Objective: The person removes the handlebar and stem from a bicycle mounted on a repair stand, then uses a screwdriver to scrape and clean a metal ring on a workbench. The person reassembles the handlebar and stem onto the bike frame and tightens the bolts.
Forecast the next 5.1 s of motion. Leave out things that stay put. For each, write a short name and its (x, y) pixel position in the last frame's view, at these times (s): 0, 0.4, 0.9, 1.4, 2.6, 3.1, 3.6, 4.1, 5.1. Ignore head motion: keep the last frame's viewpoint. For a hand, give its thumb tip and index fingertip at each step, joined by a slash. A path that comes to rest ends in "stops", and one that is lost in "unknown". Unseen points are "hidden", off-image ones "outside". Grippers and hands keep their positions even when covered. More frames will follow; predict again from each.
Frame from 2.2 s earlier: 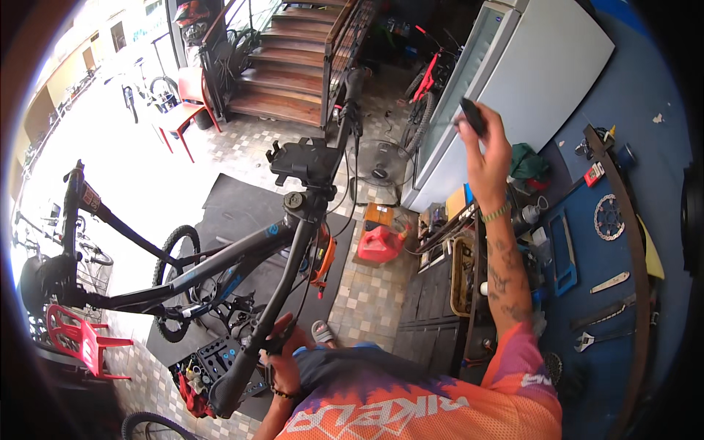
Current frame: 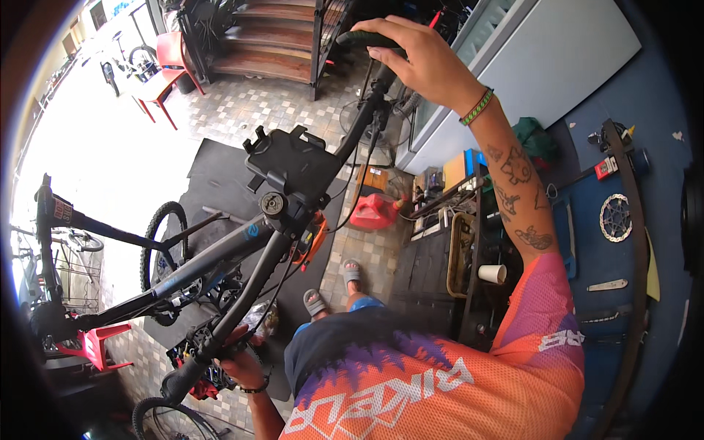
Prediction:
green and black T-handle hex key: (368, 41) (412, 144) (441, 245) (452, 300) (544, 382) (555, 428) (547, 416) hidden hidden
green and black T-handle hex key: hidden hidden hidden hidden hidden (544, 421) (551, 416) (559, 410) (506, 386)
black handlebar and stem with phone mount: (303, 203) (300, 204) (293, 209) (257, 200) (214, 139) (235, 150) (283, 164) (264, 171) (292, 186)
left hand: (221, 367)/(231, 327) (223, 365)/(241, 322) (229, 354)/(239, 320) (275, 267)/(259, 250) (256, 206)/(256, 189) (276, 180)/(278, 191) (274, 189)/(274, 193) (262, 210)/(262, 211) (269, 289)/(270, 283)
right hand: (373, 49)/(358, 24) (359, 42)/(335, 19) (440, 36)/(440, 12) (445, 299)/(446, 292) (539, 387)/(549, 378) (551, 429)/(560, 426) (546, 416)/(555, 411) (559, 402)/(568, 398) (565, 404)/(572, 404)

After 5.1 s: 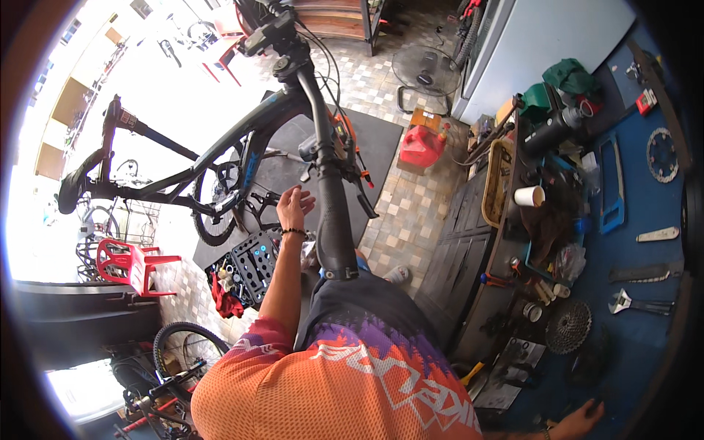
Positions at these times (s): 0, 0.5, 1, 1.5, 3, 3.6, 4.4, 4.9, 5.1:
green and black T-handle hex key: (519, 287) (364, 131) (293, 101) (289, 95) (288, 98) (294, 106) (286, 95) (289, 102) (293, 100)
left hand: (297, 187)/(300, 185) (304, 151)/(299, 126) (273, 121)/(279, 116) (274, 113)/(278, 108) (245, 116)/(262, 125) (249, 127)/(269, 133) (276, 122)/(274, 121) (298, 131)/(295, 121) (296, 126)/(292, 109)
right hand: (595, 395)/(602, 399) (377, 146)/(390, 119) (298, 119)/(314, 116) (297, 106)/(311, 114) (293, 113)/(306, 103) (301, 124)/(315, 115) (303, 122)/(312, 110) (296, 122)/(310, 107) (301, 119)/(312, 105)

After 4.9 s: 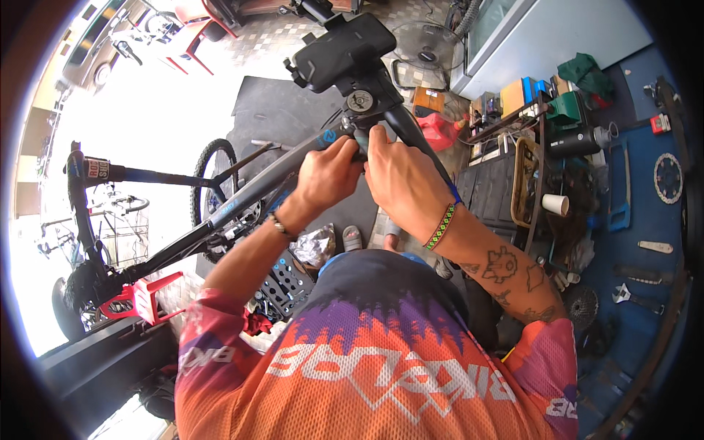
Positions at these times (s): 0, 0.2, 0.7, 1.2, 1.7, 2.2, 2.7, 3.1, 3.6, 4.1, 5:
green and black T-handle hex key: (360, 140) (368, 140) (371, 143) (372, 146) (374, 138) (375, 144) (373, 145) (370, 148) (375, 149) (381, 144) (376, 155)
left hand: (358, 165)/(354, 154) (359, 163)/(357, 145) (349, 188)/(343, 167) (416, 173)/(410, 162) (353, 182)/(347, 166) (332, 167)/(326, 158) (330, 168)/(321, 167) (322, 177)/(325, 167) (341, 168)/(333, 172) (368, 164)/(365, 164) (322, 184)/(326, 167)
right hand: (367, 164)/(383, 143) (376, 162)/(389, 143) (376, 159)/(389, 138) (373, 159)/(388, 133) (382, 151)/(395, 148) (378, 143)/(384, 142) (451, 127)/(439, 136) (376, 127)/(338, 148) (376, 141)/(343, 144) (357, 164)/(367, 125) (366, 153)/(342, 159)

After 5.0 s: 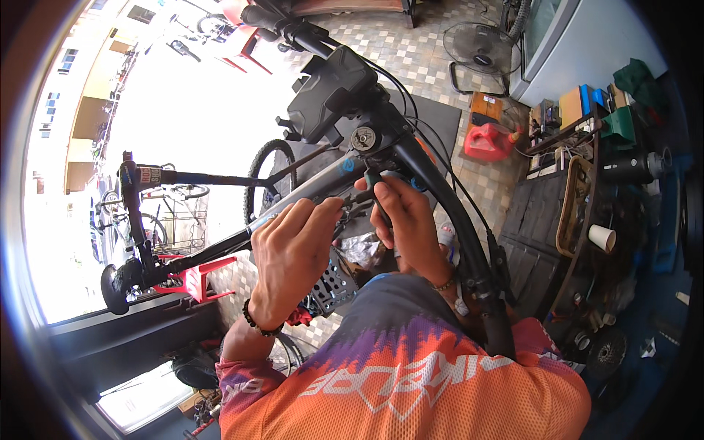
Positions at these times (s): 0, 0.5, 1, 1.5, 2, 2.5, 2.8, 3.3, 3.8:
green and black T-handle hex key: (378, 195) (381, 188) (392, 194) (377, 181) (388, 190) (376, 191) (376, 186) (380, 190) (398, 250)
left hand: (332, 217)/(333, 203) (345, 211)/(355, 186) (424, 143)/(433, 132) (454, 127)/(446, 137) (408, 126)/(404, 143) (379, 199)/(391, 198) (388, 206)/(395, 206) (361, 198)/(384, 194) (386, 193)/(391, 200)
right hand: (378, 186)/(359, 189) (391, 169)/(353, 188) (391, 171)/(372, 185) (383, 172)/(360, 177) (387, 159)/(364, 185) (365, 196)/(375, 164) (369, 186)/(380, 157) (377, 193)/(387, 171) (414, 244)/(395, 247)

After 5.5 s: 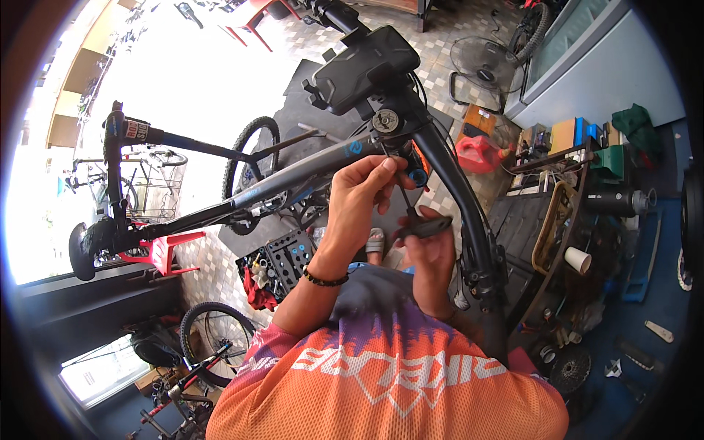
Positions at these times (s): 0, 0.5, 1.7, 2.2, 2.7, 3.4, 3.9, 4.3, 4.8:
green and black T-handle hex key: (424, 228) (424, 236) (427, 224) (428, 223) (520, 371) (548, 436) hidden hidden hidden
green and black T-handle hex key: hidden hidden hidden hidden hidden (565, 418) (567, 420) (594, 414) (628, 329)
left hand: (389, 161)/(402, 166) (396, 164)/(405, 176) (387, 147)/(398, 161) (383, 150)/(401, 162) (381, 217)/(382, 220) (441, 263)/(440, 258) (452, 307)/(449, 302) (432, 298)/(433, 297) (368, 148)/(386, 140)
right hand: (413, 236)/(409, 212) (417, 236)/(418, 211) (416, 222)/(398, 206) (413, 223)/(415, 201) (430, 298)/(441, 294) (547, 436)/(546, 439) (574, 421)/(580, 424) (588, 419)/(595, 417) (615, 349)/(636, 327)

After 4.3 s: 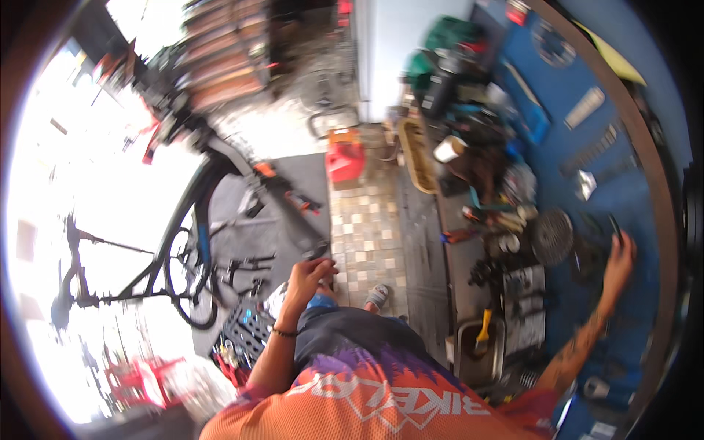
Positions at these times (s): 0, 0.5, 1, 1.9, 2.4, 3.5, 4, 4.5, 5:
green and black T-handle hex key: (615, 229) (398, 79) (185, 98) (171, 113) (164, 115) (167, 106) (167, 111) (162, 109) (187, 99)
black handlebar and stem with phone mount: (198, 132) (198, 132) (203, 131) (189, 136) (182, 137) stops
left hand: (326, 262)/(332, 264) (232, 192)/(242, 182) (243, 159)/(254, 157) (239, 161)/(254, 158) (238, 160)/(253, 158) stops
right hand: (615, 237)/(620, 230) (390, 91)/(387, 65) (177, 105)/(170, 96) (152, 139)/(166, 131) (153, 130)/(141, 108) (160, 108)/(160, 109) (164, 97)/(155, 116) (165, 99)/(159, 111) (186, 83)/(182, 76)

